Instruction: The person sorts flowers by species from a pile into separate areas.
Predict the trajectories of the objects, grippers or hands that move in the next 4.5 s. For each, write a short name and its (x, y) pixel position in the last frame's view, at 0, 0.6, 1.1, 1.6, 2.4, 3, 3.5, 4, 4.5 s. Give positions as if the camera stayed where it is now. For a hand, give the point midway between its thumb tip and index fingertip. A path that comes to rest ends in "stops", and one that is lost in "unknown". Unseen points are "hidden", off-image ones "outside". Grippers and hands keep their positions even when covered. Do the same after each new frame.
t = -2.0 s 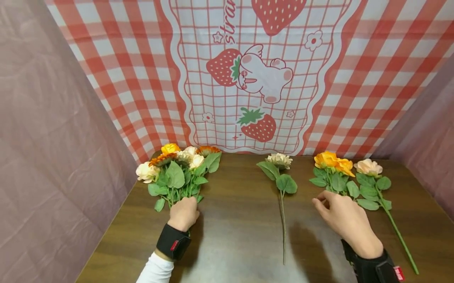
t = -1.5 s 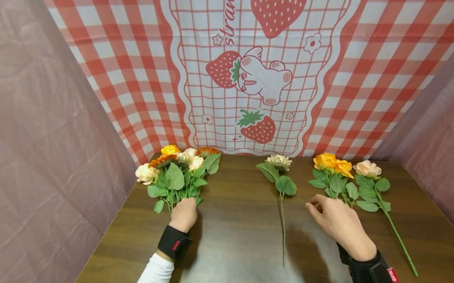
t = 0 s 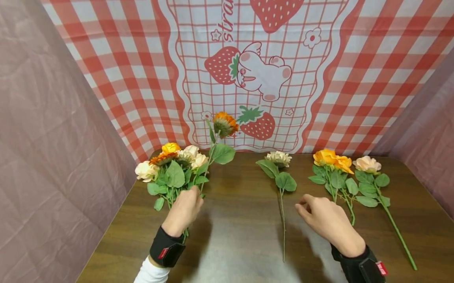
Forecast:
orange sunflower: (211, 158) (236, 154) (252, 163) (259, 171) (251, 176) (248, 178) (250, 181) (246, 182) (247, 184)
left hand: (204, 198) (232, 204) (253, 218) (257, 224) (255, 239) (248, 237) (250, 236) (249, 234) (246, 234)
right hand: (300, 206) (282, 204) (257, 210) (257, 217) (254, 219) (253, 220) (250, 226) stops

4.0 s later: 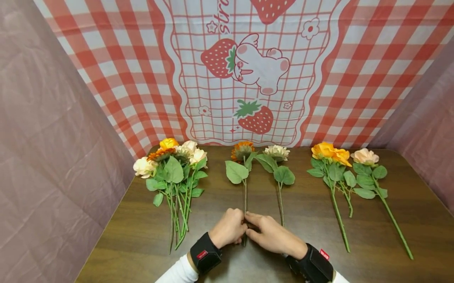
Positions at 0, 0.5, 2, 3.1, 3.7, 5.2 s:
peach rose: (187, 149) (187, 149) (188, 153) (183, 157) (194, 149) (304, 165)
left hand: (248, 228) (245, 227) (195, 198) (187, 185) (201, 181) (245, 203)
right hand: (249, 220) (248, 222) (255, 206) (248, 208) (241, 208) (304, 197)

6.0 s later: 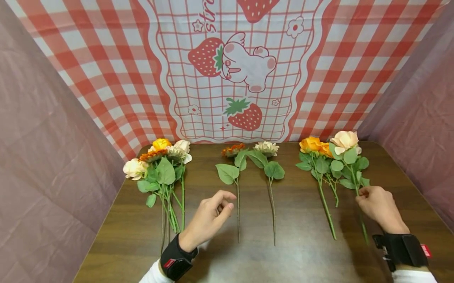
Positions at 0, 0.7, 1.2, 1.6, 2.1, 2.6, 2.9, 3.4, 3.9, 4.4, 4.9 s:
pale cream rose: (183, 167) (183, 167) (183, 167) (183, 167) (179, 169) (187, 171) (194, 170) (213, 158) (244, 163) (238, 167) (269, 156)
left hand: (239, 202) (237, 204) (202, 199) (187, 200) (189, 197) (196, 199) (200, 197) (217, 196) (243, 214) (246, 215) (241, 211)
right hand: (361, 195) (363, 202) (352, 184) (311, 178) (284, 177) (283, 179) (281, 182) (261, 195) (238, 208) (240, 213) (266, 196)

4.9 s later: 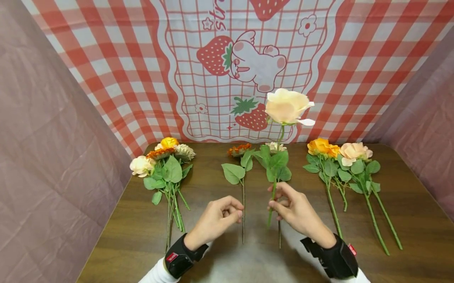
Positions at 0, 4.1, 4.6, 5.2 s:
pale cream rose: (277, 158) hidden hidden (387, 180)
left hand: (247, 212) (252, 223) (251, 222) (235, 209)

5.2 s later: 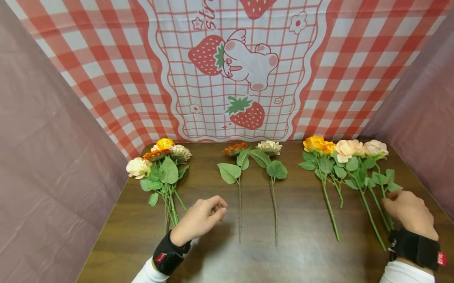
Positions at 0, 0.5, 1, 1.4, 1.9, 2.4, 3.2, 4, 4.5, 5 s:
cream sunflower: (178, 164) (178, 164) (177, 166) (177, 167) (182, 167) (192, 160) (228, 168) (286, 155) (295, 160) (289, 171)
left hand: (231, 209) (178, 201) (176, 204) (178, 204) (184, 201) (195, 193) (234, 211) (240, 212) stops
right hand: (389, 198) (366, 180) (358, 178) (351, 178) (348, 179) (345, 179) (244, 219) (281, 201) (301, 203) (297, 213)

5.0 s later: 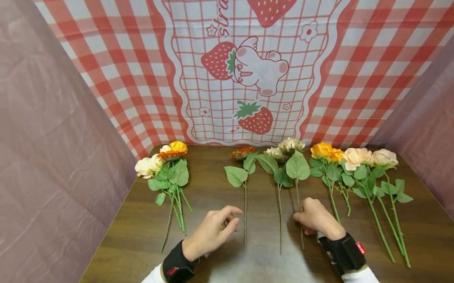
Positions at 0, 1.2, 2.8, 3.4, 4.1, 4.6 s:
cream sunflower: (297, 176) (287, 181) stops
orange sunflower: (177, 173) (177, 173) (175, 168) (186, 156) (214, 159) (229, 170)
left hand: (245, 216) (246, 223) (176, 201) (190, 190) (223, 200) (239, 211)
right hand: (304, 219) (286, 219) (285, 215) (283, 216) (248, 232) (240, 250)

